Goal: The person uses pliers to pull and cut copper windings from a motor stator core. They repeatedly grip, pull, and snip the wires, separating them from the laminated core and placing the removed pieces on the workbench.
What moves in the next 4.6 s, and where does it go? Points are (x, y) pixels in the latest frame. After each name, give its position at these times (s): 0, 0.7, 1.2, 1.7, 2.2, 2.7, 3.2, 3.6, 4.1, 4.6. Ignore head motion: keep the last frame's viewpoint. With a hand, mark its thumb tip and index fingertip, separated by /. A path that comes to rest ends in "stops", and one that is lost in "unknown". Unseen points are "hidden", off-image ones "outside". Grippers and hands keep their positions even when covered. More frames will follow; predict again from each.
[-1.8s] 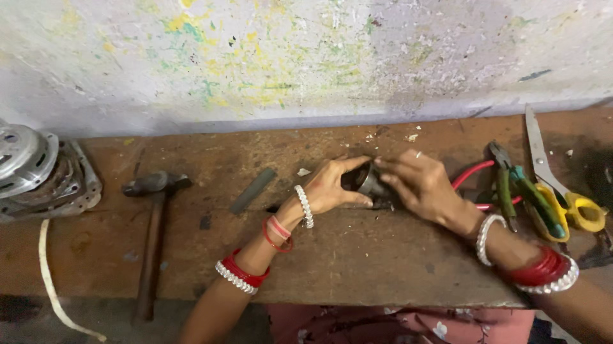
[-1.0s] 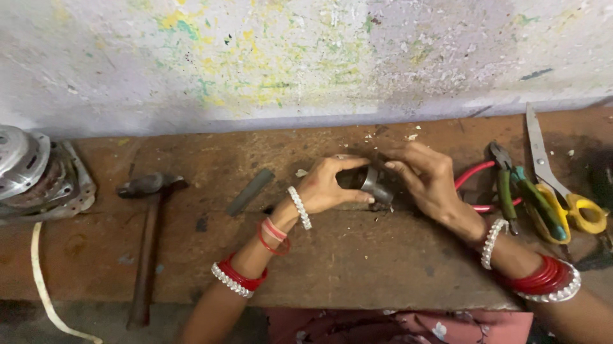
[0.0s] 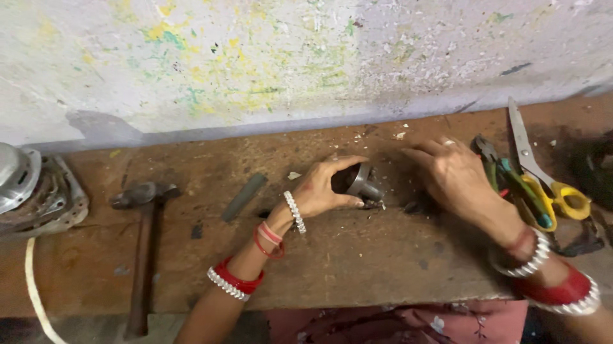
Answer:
metal cylindrical hub with shaft: (358, 183) (356, 184) (358, 181) (347, 177) (355, 176) (382, 184) (360, 162) (355, 171) (356, 179) (244, 158)
left hand: (361, 207)/(365, 160) (358, 209)/(369, 159) (367, 206)/(364, 163) (335, 152)/(346, 174) (336, 171)/(366, 171) (359, 193)/(367, 170) (363, 182)/(356, 150) (361, 195)/(348, 151) (366, 202)/(354, 140) (268, 182)/(241, 142)
right hand: (432, 172)/(407, 149) (546, 187)/(550, 177) (485, 175)/(491, 152) (360, 185)/(371, 161) (456, 129)/(421, 128) (441, 120)/(429, 128) (396, 166)/(389, 147) (371, 179)/(369, 152) (428, 158)/(409, 142) (435, 162)/(429, 144)

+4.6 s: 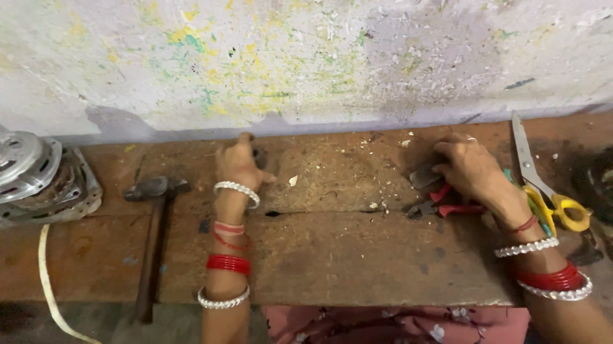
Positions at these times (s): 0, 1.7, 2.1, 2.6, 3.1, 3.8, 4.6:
metal cylindrical hub with shaft: (256, 156) (242, 166) stops
motor stator with copper windings: (595, 178) hidden (364, 168) (360, 171) (360, 170) (365, 177) (366, 175)
left hand: (278, 181)/(253, 141) (320, 149)/(302, 120) (314, 145)/(311, 129) (355, 168)/(334, 139) (376, 197)/(375, 179) (358, 163)/(327, 133) (370, 168)/(339, 133)

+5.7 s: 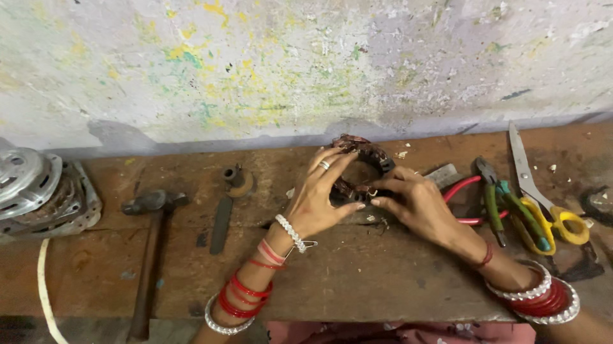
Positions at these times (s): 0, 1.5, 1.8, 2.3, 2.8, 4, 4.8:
green-handled pliers: (502, 200) (494, 161) (467, 144) (400, 171) (410, 180) (407, 195) (414, 184)
left hand: (362, 209)/(353, 151) (355, 200)/(351, 194) (345, 209)/(348, 170) (358, 222)/(343, 191) (366, 217)/(350, 186) (376, 212)/(368, 184) (374, 211)/(369, 179)
right hand: (377, 202)/(375, 183) (501, 165)/(486, 142) (483, 147)/(455, 120) (436, 185)/(415, 155) (443, 199)/(420, 150) (436, 214)/(432, 180) (453, 202)/(423, 169)

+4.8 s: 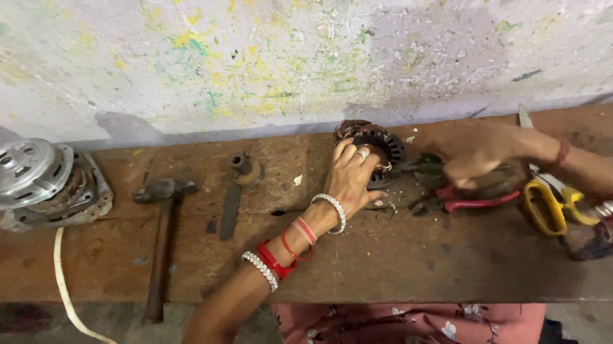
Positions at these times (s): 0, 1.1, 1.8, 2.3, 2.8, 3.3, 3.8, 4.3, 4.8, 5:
motor stator with copper windings: (371, 154) (370, 156) (371, 156) (369, 158) (366, 156) (360, 167) (362, 166) (356, 171) stops
green-handled pliers: (423, 167) (462, 159) stops
left hand: (383, 195)/(378, 163) (366, 159)/(373, 145) (368, 194)/(361, 161) (336, 172)/(356, 150) (343, 147)/(330, 125) (339, 151)/(331, 127) (342, 168)/(335, 127) (343, 163)/(330, 123) (336, 162)/(347, 141) (342, 151)/(341, 145)
right hand: (463, 184)/(431, 153) (391, 177)/(395, 166) (390, 178)/(393, 164) (397, 178)/(404, 175) (387, 184)/(385, 158) (390, 185)/(379, 164) (380, 155)/(385, 139) (386, 136)/(388, 132) (372, 143)/(375, 140) (379, 136)/(382, 141)

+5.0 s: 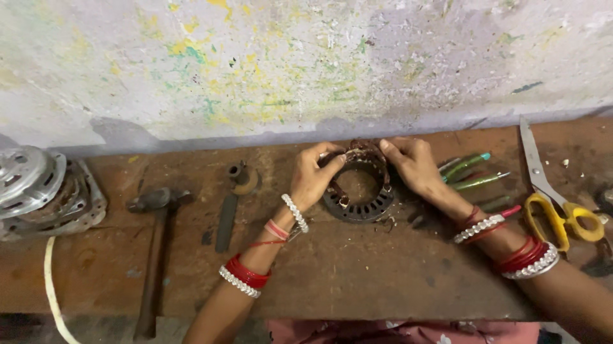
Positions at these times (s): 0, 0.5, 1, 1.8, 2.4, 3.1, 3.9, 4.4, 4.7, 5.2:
motor stator with copper windings: (358, 182) (360, 182) (360, 181) (360, 179) (358, 172) (346, 159) (341, 164) (339, 163) stops
green-handled pliers: (460, 173) (460, 173) (460, 173) (460, 173) (460, 173) (460, 173) (460, 173) (443, 181) (442, 165) (406, 176)
left hand: (343, 158)/(342, 151) (345, 158)/(344, 152) (345, 159)/(344, 149) (342, 153)/(344, 145) (397, 220)/(375, 195) (317, 190)/(335, 165) (328, 190)/(343, 168) (344, 183)/(345, 164) (351, 181)/(343, 171) (355, 175)/(348, 173)
right hand: (381, 144)/(383, 148) (391, 147)/(367, 139) (381, 156)/(373, 147) (413, 144)/(402, 135) (389, 154)/(378, 133) (423, 160)/(415, 146) (474, 199)/(446, 156) (477, 186)/(455, 150) (467, 175)/(456, 150) (440, 172)/(416, 142)

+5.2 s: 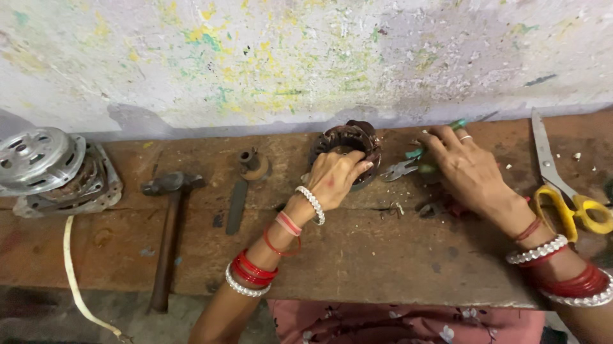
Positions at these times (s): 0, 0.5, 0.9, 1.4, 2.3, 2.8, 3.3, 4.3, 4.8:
left hand: (367, 163)/(359, 162) (354, 187)/(351, 161) (369, 178)/(359, 161) (372, 171)/(360, 158) (368, 175)/(361, 159) (370, 170)/(366, 152) (384, 153)/(370, 153) (369, 166)/(370, 155) (369, 166)/(372, 155)
right hand: (452, 163)/(429, 132) (439, 178)/(423, 138) (439, 176)/(429, 138) (439, 187)/(425, 137) (454, 178)/(435, 132) (451, 184)/(424, 138) (446, 186)/(420, 141) (443, 184)/(423, 140) (443, 183)/(425, 138)

